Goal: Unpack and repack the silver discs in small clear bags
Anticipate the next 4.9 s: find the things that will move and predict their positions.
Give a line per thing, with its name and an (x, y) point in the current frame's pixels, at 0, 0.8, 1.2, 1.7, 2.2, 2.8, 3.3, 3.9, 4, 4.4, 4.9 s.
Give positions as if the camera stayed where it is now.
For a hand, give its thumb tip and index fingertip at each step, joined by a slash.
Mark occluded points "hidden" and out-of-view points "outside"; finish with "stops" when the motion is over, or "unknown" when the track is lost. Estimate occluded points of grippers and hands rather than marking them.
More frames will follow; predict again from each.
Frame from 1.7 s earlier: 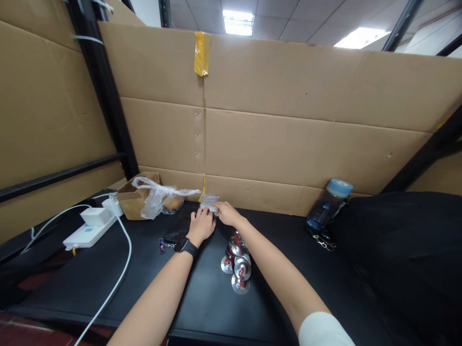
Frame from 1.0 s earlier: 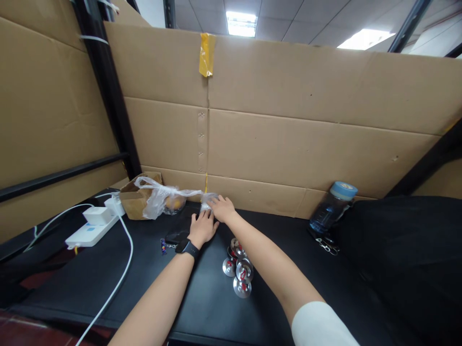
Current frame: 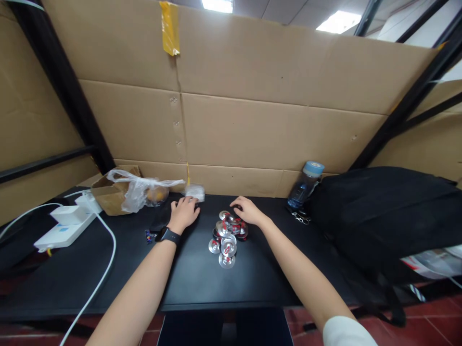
silver disc: hidden hidden hidden (236, 221) (236, 220) (235, 214) (235, 218) (256, 211) (257, 214) stops
small red pin: hidden hidden hidden hidden hidden (233, 212) (218, 212) (205, 212) stops
left hand: (198, 208)/(198, 202) (226, 223)/(231, 222) (226, 220)/(231, 222) (228, 221)/(233, 225) (229, 222)/(233, 225) (233, 218)/(235, 215) (233, 219)/(233, 223) (205, 214)/(205, 215) (202, 215)/(203, 216) (218, 219)/(223, 219) (229, 219)/(233, 219)
right hand: (236, 210)/(230, 209) (239, 226)/(236, 218) (236, 223)/(233, 221) (240, 226)/(238, 222) (242, 222)/(238, 221) (236, 217)/(237, 215) (234, 229)/(235, 214) (251, 220)/(248, 208) (256, 221)/(254, 210) (240, 225)/(237, 220) (241, 213)/(239, 214)

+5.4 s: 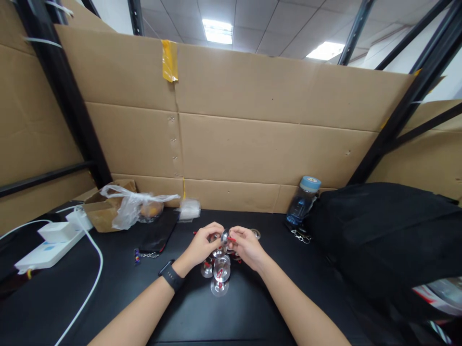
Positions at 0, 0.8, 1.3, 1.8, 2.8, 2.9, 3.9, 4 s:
silver disc: (225, 238) (257, 230) hidden hidden (255, 234) (255, 234) hidden hidden
silver disc: hidden (232, 244) (232, 244) (232, 240) (225, 236) (225, 237) (256, 233) (256, 233)
small red pin: (230, 239) (200, 232) (201, 236) hidden hidden hidden hidden hidden
small red pin: hidden hidden hidden hidden (223, 237) (223, 238) (200, 236) (200, 235)
left hand: (227, 239)/(227, 240) (195, 234)/(196, 235) (200, 237)/(205, 233) (204, 233)/(210, 227) (223, 236)/(223, 234) (220, 234)/(221, 232) (198, 238)/(204, 235) (198, 238)/(205, 234)
right hand: (232, 233)/(229, 234) (259, 226)/(259, 225) (241, 240)/(238, 236) (238, 236)/(233, 236) (222, 249)/(223, 228) (224, 246)/(224, 227) (236, 235)/(227, 230) (232, 235)/(223, 232)

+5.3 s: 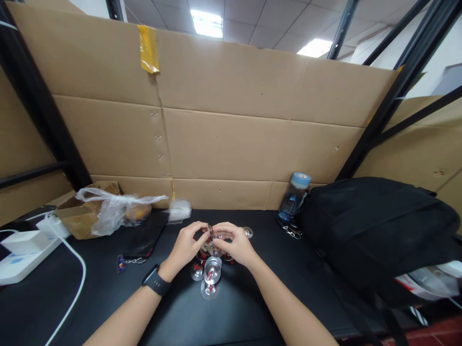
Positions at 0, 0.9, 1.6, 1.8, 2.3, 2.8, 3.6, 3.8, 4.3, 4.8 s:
silver disc: (213, 235) (247, 231) (248, 233) (248, 233) (248, 233) (248, 233) (248, 233) (248, 233) hidden hidden
silver disc: hidden (217, 236) (216, 236) (219, 234) (222, 229) (218, 235) (214, 234) (215, 234) (246, 230) (246, 231)
small red pin: (211, 233) (190, 235) (191, 236) hidden hidden hidden hidden hidden hidden hidden
small red pin: hidden (217, 237) (218, 236) (219, 236) (221, 231) (217, 236) (202, 236) (199, 236) (191, 235) hidden
left hand: (209, 232)/(210, 232) (186, 234)/(188, 234) (190, 233)/(193, 234) (192, 233)/(195, 236) (209, 233)/(212, 229) (215, 239)/(216, 238) (213, 234)/(215, 236) (213, 235)/(214, 238) (188, 236)/(190, 236) (208, 242)/(209, 241)
right hand: (214, 242)/(212, 231) (246, 237)/(245, 230) (222, 235)/(214, 238) (223, 234)/(220, 237) (225, 229)/(224, 224) (218, 234)/(219, 227) (211, 243)/(213, 226) (211, 245)/(215, 227) (244, 236)/(244, 228) (243, 236)/(241, 229)

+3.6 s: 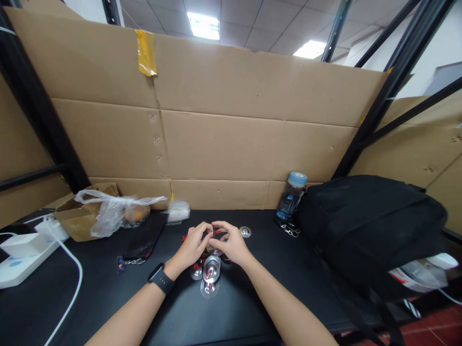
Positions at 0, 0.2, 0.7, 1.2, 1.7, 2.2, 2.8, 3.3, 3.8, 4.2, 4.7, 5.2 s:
silver disc: (213, 234) (214, 233) (244, 229) (244, 230) (245, 232) hidden hidden hidden hidden hidden hidden hidden
silver disc: hidden hidden (204, 244) (205, 246) (211, 237) (217, 228) (219, 233) (249, 225) (250, 229) (244, 231) stops
silver disc: hidden hidden hidden hidden hidden hidden hidden (221, 246) (221, 246) (221, 246) (221, 245) (215, 235)
small red pin: (201, 236) (198, 235) (190, 235) hidden hidden hidden hidden hidden hidden hidden hidden hidden
small red pin: hidden hidden hidden hidden (210, 237) (211, 236) (212, 234) (193, 226) (192, 230) (192, 236) hidden hidden
left hand: (212, 234)/(214, 236) (211, 234)/(213, 237) (187, 236)/(189, 236) (207, 241)/(208, 241) (208, 233)/(211, 233) (209, 232)/(210, 229) (206, 236)/(206, 239) (186, 228)/(186, 231) (187, 232)/(193, 229) (187, 237)/(191, 236) (186, 232)/(195, 233) (212, 237)/(213, 239)
right hand: (210, 243)/(212, 225) (210, 244)/(214, 226) (242, 235)/(243, 227) (242, 236)/(240, 228) (212, 247)/(214, 225) (217, 241)/(219, 223) (223, 242)/(219, 226) (250, 232)/(245, 224) (249, 237)/(244, 230) (241, 236)/(236, 228) (220, 242)/(219, 244) (215, 238)/(216, 236)

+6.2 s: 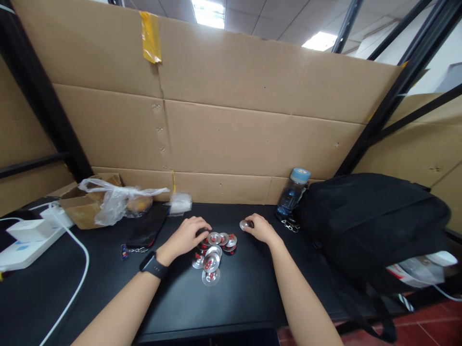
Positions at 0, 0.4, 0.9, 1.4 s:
left hand: (208, 232)/(211, 231) (215, 237)/(213, 242) (212, 229)/(210, 234) (214, 237)/(216, 239)
right hand: (245, 229)/(245, 223) (245, 232)/(241, 222) (219, 237)/(218, 221) (219, 244)/(217, 233)

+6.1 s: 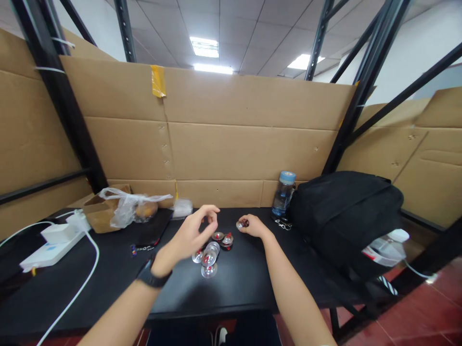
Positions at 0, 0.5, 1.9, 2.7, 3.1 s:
silver disc: (218, 235) (218, 238) (236, 219) (240, 223) hidden
left hand: (211, 224)/(215, 219) (217, 238)/(220, 240) (194, 223)/(197, 221) (196, 231)/(197, 225) (196, 231)/(197, 228)
right hand: (241, 231)/(239, 224) (220, 239)/(219, 232) (233, 227)/(235, 216) (237, 228)/(236, 220) (227, 249)/(224, 240)

